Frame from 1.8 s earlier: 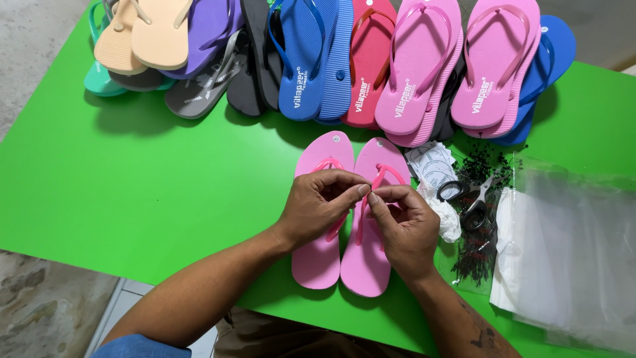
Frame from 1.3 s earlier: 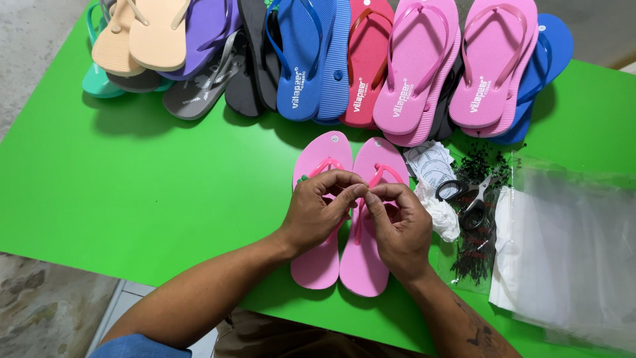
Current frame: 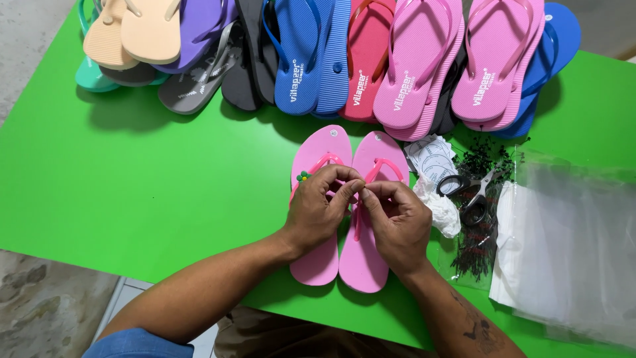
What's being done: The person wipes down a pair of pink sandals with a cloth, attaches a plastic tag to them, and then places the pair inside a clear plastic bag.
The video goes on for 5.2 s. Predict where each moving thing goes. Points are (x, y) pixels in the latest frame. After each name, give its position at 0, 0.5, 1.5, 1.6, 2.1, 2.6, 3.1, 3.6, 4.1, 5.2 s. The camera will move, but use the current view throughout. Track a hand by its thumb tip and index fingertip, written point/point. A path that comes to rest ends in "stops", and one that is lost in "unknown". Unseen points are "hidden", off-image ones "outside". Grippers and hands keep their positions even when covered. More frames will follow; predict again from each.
pair of pink flip-flops with flower charms: (346, 209) (346, 209) (344, 208) (343, 208) (374, 127) (386, 95) (378, 97) stops
clear plastic bag with white header: (576, 244) (576, 244) (576, 244) (576, 244) (576, 244) (576, 244) (591, 243) (575, 246) (502, 253) (457, 161)
left hand: (358, 178)/(359, 181) (358, 178)/(360, 183) (377, 208)/(342, 146) (358, 202)/(350, 152) (371, 133)/(389, 94) (403, 99)/(388, 58) (393, 235)/(403, 219) (434, 243)/(432, 239) (437, 231)/(441, 222) (323, 113)/(334, 127)
right hand: (362, 189)/(364, 189) (362, 189)/(364, 189) (388, 184)/(410, 161) (385, 188)/(400, 171) (445, 196)/(462, 167) (493, 173)/(503, 163) (531, 214)/(557, 213) (524, 231)/(519, 225) (556, 227)/(617, 233) (581, 167)/(573, 185)

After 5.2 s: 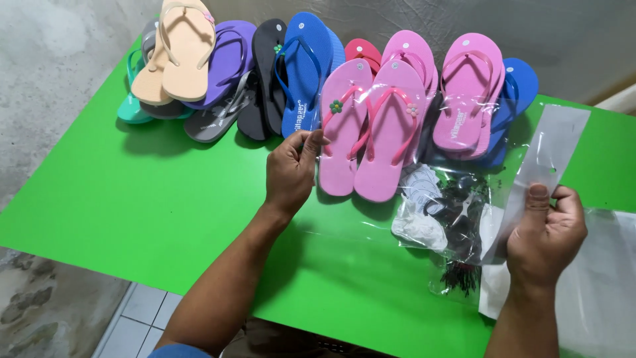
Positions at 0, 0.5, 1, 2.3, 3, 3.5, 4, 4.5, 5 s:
pair of pink flip-flops with flower charms: (370, 129) (370, 129) (370, 129) (370, 129) (372, 126) (439, 95) (437, 120) (437, 137) (420, 133)
clear plastic bag with white header: (432, 174) (422, 183) (427, 175) (284, 227) (268, 227) stops
left hand: (321, 134)/(329, 147) (316, 132)/(318, 145) (313, 173)/(308, 196) (258, 223)/(236, 186) (337, 153)/(325, 152) (343, 119)/(340, 101) (392, 197)/(381, 160) (396, 191)/(378, 187) (395, 189)/(377, 182)
right hand: (539, 182)/(536, 198) (523, 187)/(517, 205) (534, 189)/(524, 211) (317, 256)/(322, 221) (386, 168)/(396, 159) (423, 139)/(441, 132) (432, 178)/(435, 173) (436, 192)/(437, 189) (429, 190)/(427, 185)

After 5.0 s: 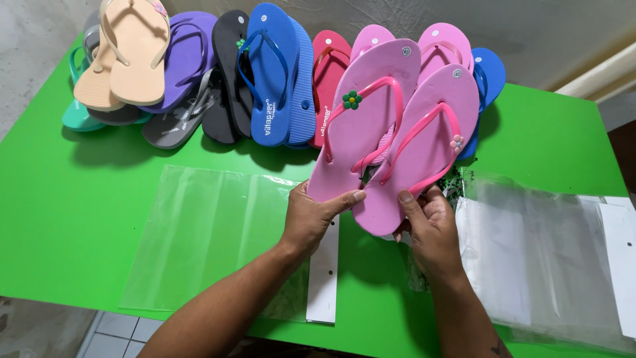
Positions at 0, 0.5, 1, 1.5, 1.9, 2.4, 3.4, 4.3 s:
pair of pink flip-flops with flower charms: (394, 134) (394, 136) (396, 135) (410, 195) (403, 205) (397, 215) (472, 229) (425, 237)
left hand: (371, 194)/(352, 186) (372, 201)/(356, 188) (365, 198)/(350, 186) (349, 233)/(344, 212) (345, 240)/(342, 219) (338, 245)/(332, 225) (355, 263)/(320, 197) (314, 249)/(317, 204)
right hand: (405, 192)/(403, 185) (405, 191)/(404, 185) (406, 188)/(407, 176) (489, 169)/(476, 193) (488, 167)/(467, 193) (455, 179)/(451, 191) (550, 222)/(545, 198) (473, 208)/(470, 224)

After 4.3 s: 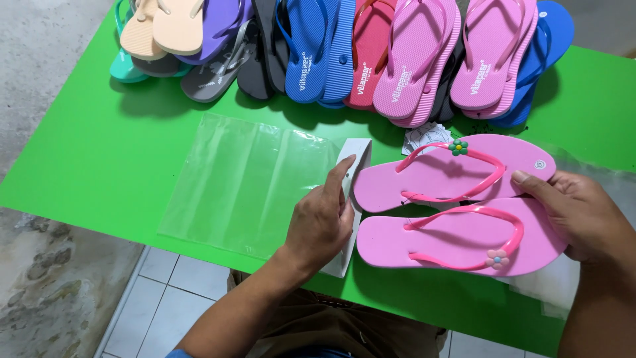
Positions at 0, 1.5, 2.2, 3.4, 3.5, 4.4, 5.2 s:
pair of pink flip-flops with flower charms: (459, 204) (337, 217) (341, 202) (334, 196) (333, 193) (319, 190) (307, 187)
clear plastic bag with white header: (263, 191) (257, 186) (259, 170) (259, 171) (258, 169) (256, 174) (253, 169)
left hand: (343, 204)/(349, 158) (361, 204)/(359, 154) (307, 224)/(319, 182) (322, 230)/(327, 174) (323, 231)/(327, 174) (352, 229)/(354, 182) (327, 220)/(322, 175)
right hand: (517, 175)/(511, 192) (399, 212)/(388, 196) (405, 203)/(398, 186) (390, 196)/(383, 178) (389, 196)/(383, 177) (378, 192)/(370, 172) (355, 207)/(354, 187)

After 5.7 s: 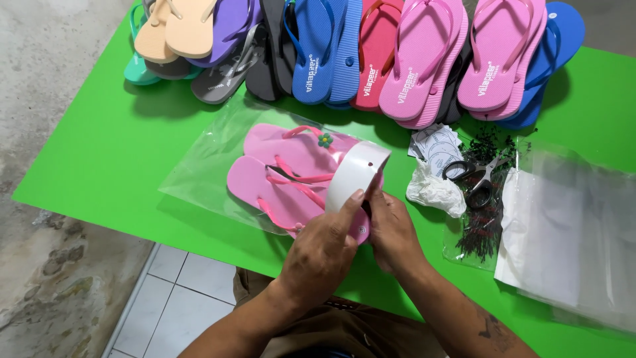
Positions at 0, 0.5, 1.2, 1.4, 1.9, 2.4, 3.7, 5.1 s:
pair of pink flip-flops with flower charms: (303, 182) (289, 171) (299, 176) (304, 181) (302, 177) (302, 179) (296, 185) (295, 183)
clear plastic bag with white header: (270, 171) (291, 175) (314, 183) (316, 189) (316, 187) (314, 185) (309, 191) (306, 187)
left hand: (347, 229)/(355, 200) (376, 247)/(386, 218) (237, 154)/(226, 143) (241, 159)/(232, 148) (241, 156)/(229, 148) (244, 157)/(231, 147) (232, 150)/(222, 137) (234, 162)/(229, 140)
right hand: (372, 178)/(345, 197) (359, 174)/(352, 189) (354, 190)/(361, 186) (352, 209)/(361, 187) (356, 190)/(357, 187) (352, 206)/(357, 183) (367, 236)/(353, 214) (364, 173)/(357, 210)

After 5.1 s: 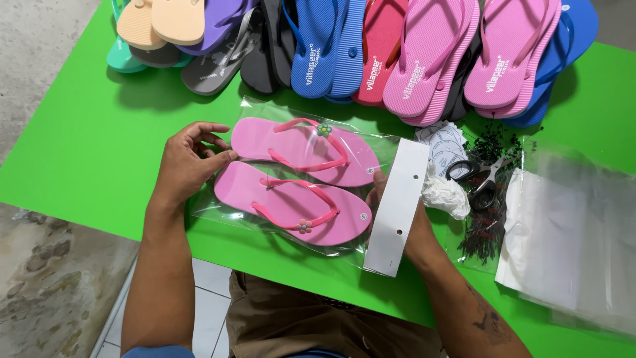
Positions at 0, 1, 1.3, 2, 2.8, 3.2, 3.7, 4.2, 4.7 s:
pair of pink flip-flops with flower charms: (298, 181) (300, 184) (294, 176) (278, 167) (276, 159) stops
clear plastic bag with white header: (310, 185) (312, 188) (308, 182) (293, 171) (288, 167) (286, 165) stops
left hand: (233, 156)/(226, 133) (231, 152)/(233, 122) (218, 144)/(222, 122) (206, 159)/(213, 137) (236, 176)/(236, 132) (255, 171)/(235, 131) (383, 149)/(380, 122) (437, 154)/(453, 136) (441, 147)/(447, 134)
right hand: (371, 171)/(362, 209) (343, 231)/(347, 163) (356, 201)/(372, 154) (352, 207)/(357, 201) (335, 204)/(347, 160) (388, 201)/(380, 189) (478, 172)/(483, 162) (448, 191)/(469, 188) (453, 183)/(470, 184)

